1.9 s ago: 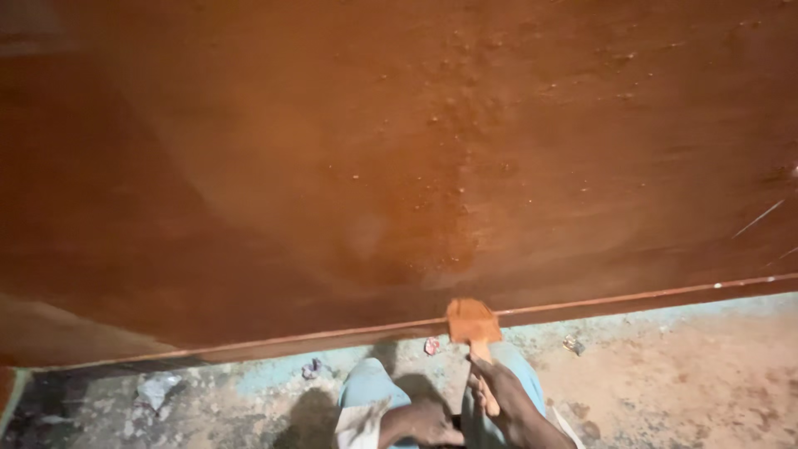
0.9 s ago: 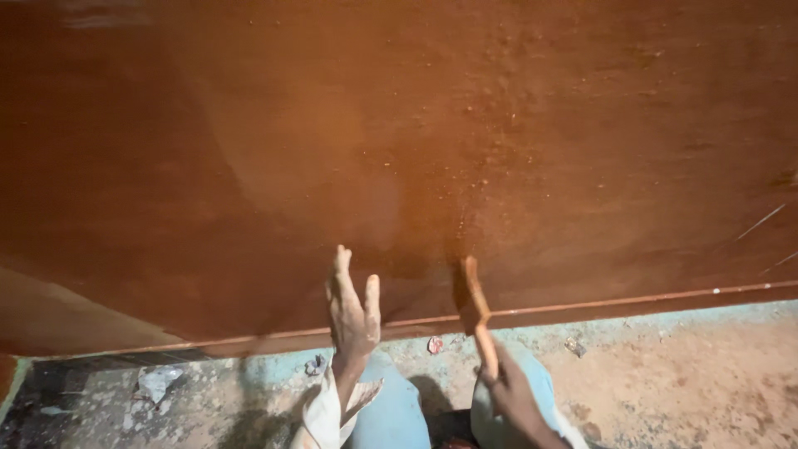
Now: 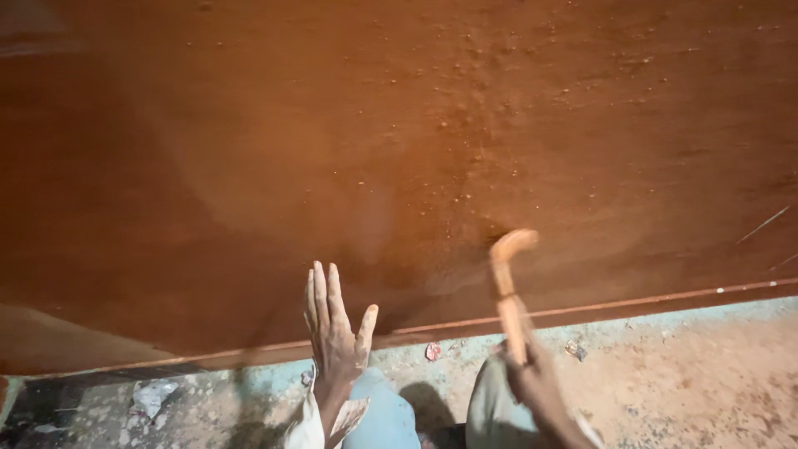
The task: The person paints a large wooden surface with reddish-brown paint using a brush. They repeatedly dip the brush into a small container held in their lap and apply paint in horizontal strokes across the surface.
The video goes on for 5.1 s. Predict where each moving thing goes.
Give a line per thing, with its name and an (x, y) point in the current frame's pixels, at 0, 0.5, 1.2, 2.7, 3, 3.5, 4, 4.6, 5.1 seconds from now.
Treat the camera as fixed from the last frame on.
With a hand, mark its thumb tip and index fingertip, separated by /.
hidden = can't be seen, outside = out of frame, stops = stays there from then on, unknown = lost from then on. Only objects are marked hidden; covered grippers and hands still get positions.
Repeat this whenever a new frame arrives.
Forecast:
wide paintbrush: (505, 293) (606, 280) (474, 319) (457, 330) (455, 308) (610, 295) (441, 316) (479, 301) (513, 281)
left hand: (373, 308)/(330, 267) (374, 310)/(326, 270) (381, 309)/(335, 270) (391, 312)/(354, 272) (384, 309)/(346, 272) (354, 301)/(311, 267) (357, 302)/(315, 267) (365, 304)/(324, 269) (376, 307)/(341, 270)
right hand: (498, 350)/(500, 332) (565, 328)/(600, 302) (469, 364)/(483, 331) (464, 360)/(457, 362) (459, 372)/(463, 337) (574, 320)/(611, 295) (465, 380)/(470, 339) (482, 372)/(492, 335) (504, 346)/(526, 302)

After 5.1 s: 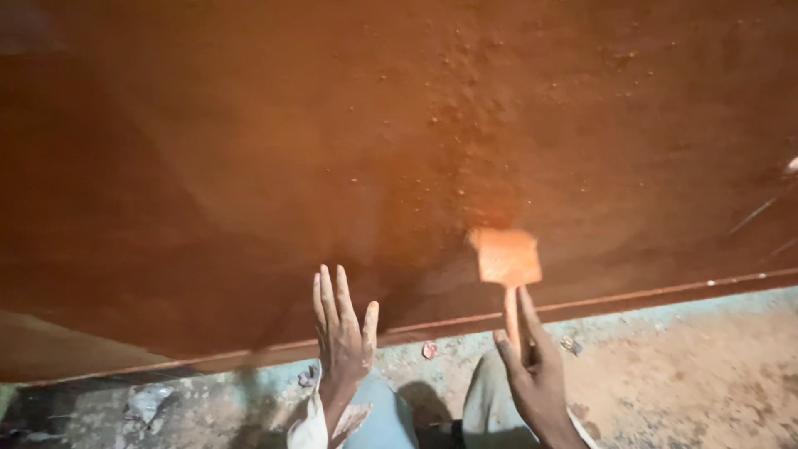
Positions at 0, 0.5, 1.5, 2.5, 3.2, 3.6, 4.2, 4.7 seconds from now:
wide paintbrush: (510, 277) (453, 331) (444, 317) (514, 286) (445, 309) (564, 288) (570, 285) (506, 294)
left hand: (374, 305)/(338, 269) (373, 307)/(333, 271) (366, 302)/(321, 269) (381, 308)/(338, 271) (394, 311)/(353, 272) (388, 305)/(347, 269) (432, 334)/(417, 309) (473, 356)/(474, 336)
right hand: (502, 342)/(524, 298) (453, 382)/(466, 342) (476, 361)/(468, 347) (514, 325)/(505, 336) (464, 351)/(450, 355) (561, 320)/(539, 325) (565, 314)/(545, 313) (510, 326)/(495, 333)

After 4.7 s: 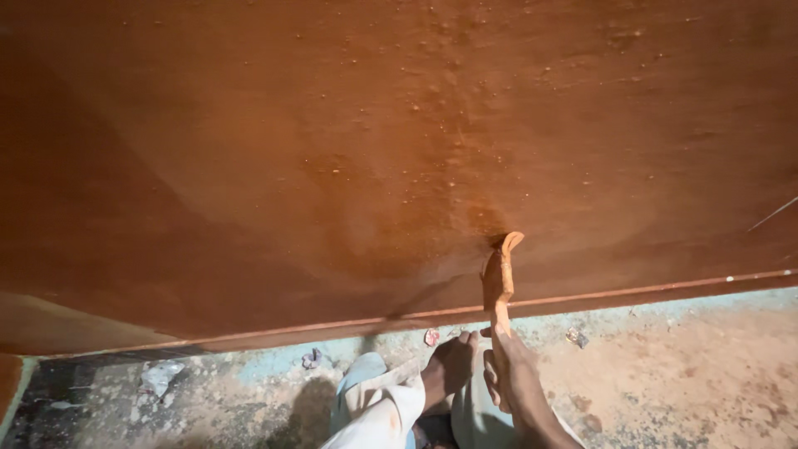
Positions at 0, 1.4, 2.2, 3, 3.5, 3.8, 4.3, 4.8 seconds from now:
wide paintbrush: (500, 294) outside outside (435, 446) outside outside stops
small paint cup: outside outside outside (409, 422) (432, 425) (434, 423) (432, 429) (439, 430)
left hand: (468, 356)/(470, 335) (383, 358)/(376, 335) (428, 392)/(426, 339) (387, 400)/(386, 357) (419, 430)/(413, 388) (397, 429)/(409, 396) (389, 438)/(411, 395) (397, 440)/(415, 397)
right hand: (502, 328)/(487, 335) outside/(526, 439) outside outside outside/(439, 445) outside outside outside

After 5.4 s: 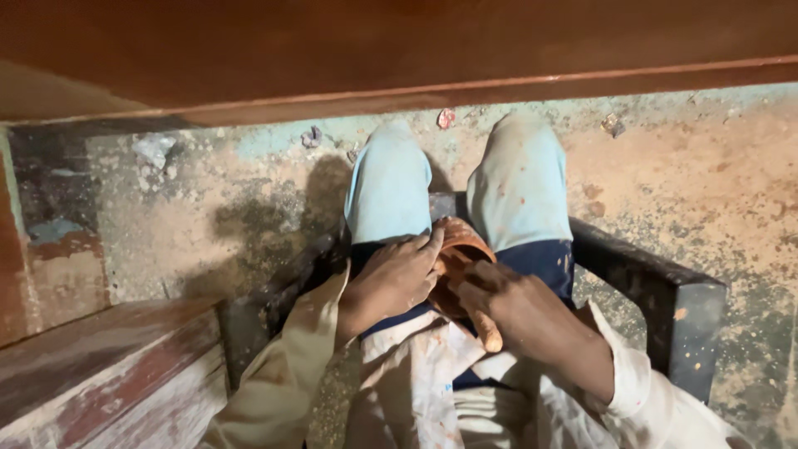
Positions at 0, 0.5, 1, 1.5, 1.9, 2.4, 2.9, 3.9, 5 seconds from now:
wide paintbrush: (468, 289) (475, 278) (491, 304) (496, 312) (513, 324) (502, 326) (522, 328) (545, 304) (527, 97)
small paint cup: (459, 262) (461, 259) (460, 262) (458, 260) (458, 258) (456, 258) (457, 256) (444, 314) (461, 306)
left hand: (433, 277)/(436, 224) (419, 267)/(436, 224) (417, 270)/(435, 223) (414, 266)/(433, 220) (415, 265)/(431, 218) (414, 261)/(425, 216) (415, 256)/(426, 216) (435, 262)/(438, 224) (352, 111)/(288, 41)
right hand: (497, 317)/(463, 291) (487, 306)/(474, 282) (530, 345)/(511, 311) (540, 355)/(508, 313) (550, 340)/(518, 321) (532, 355)/(502, 332) (575, 357)/(552, 327) (627, 268)/(617, 244) (507, 130)/(520, 143)

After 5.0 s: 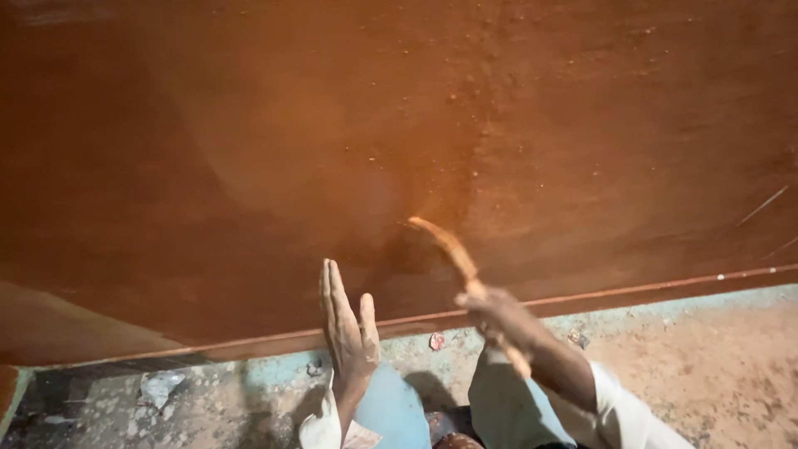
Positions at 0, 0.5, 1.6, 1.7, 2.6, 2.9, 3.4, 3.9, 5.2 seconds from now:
wide paintbrush: (471, 279) (623, 278) (459, 317) (455, 322) (425, 310) (415, 284) (392, 266) (449, 291) (630, 264)
left hand: (366, 297)/(330, 262) (382, 296)/(341, 258) (383, 294)/(340, 258) (383, 293)/(342, 257) (358, 281)/(312, 253) (353, 281)/(310, 252) (337, 282)/(295, 258) (362, 288)/(321, 256) (378, 291)/(339, 256)
right hand: (463, 300)/(473, 307) (598, 290)/(602, 301) (462, 354)/(461, 343) (455, 355)/(454, 341) (427, 335)/(422, 336) (417, 311)/(410, 298) (389, 311)/(395, 275) (456, 336)/(460, 303) (595, 295)/(639, 264)

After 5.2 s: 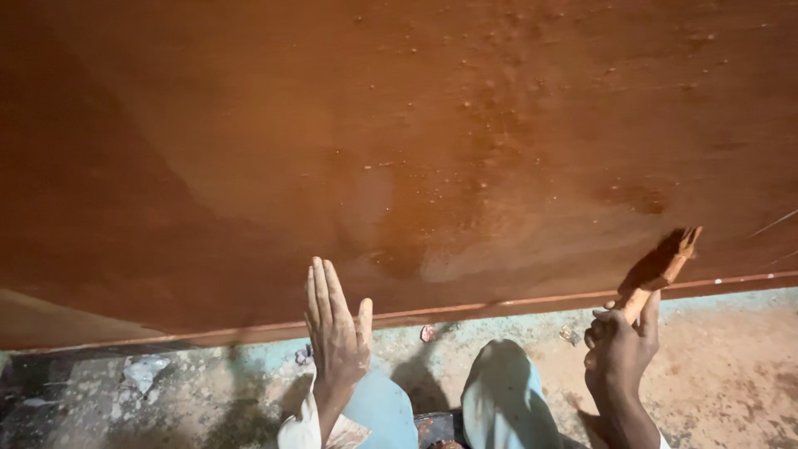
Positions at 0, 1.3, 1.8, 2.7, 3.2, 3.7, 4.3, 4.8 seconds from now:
wide paintbrush: (646, 282) (507, 297) (654, 267) (502, 294) (505, 293) (558, 304) (460, 299) (575, 270)
left hand: (368, 302)/(325, 264) (370, 305)/(329, 265) (370, 304)/(329, 265) (384, 305)/(341, 265) (384, 305)/(342, 264) stops
right hand: (605, 314)/(655, 282) (504, 366)/(520, 307) (613, 313)/(661, 273) (503, 372)/(513, 299) (501, 373)/(518, 302) (534, 348)/(566, 310) (466, 313)/(454, 319) (578, 320)/(570, 287)

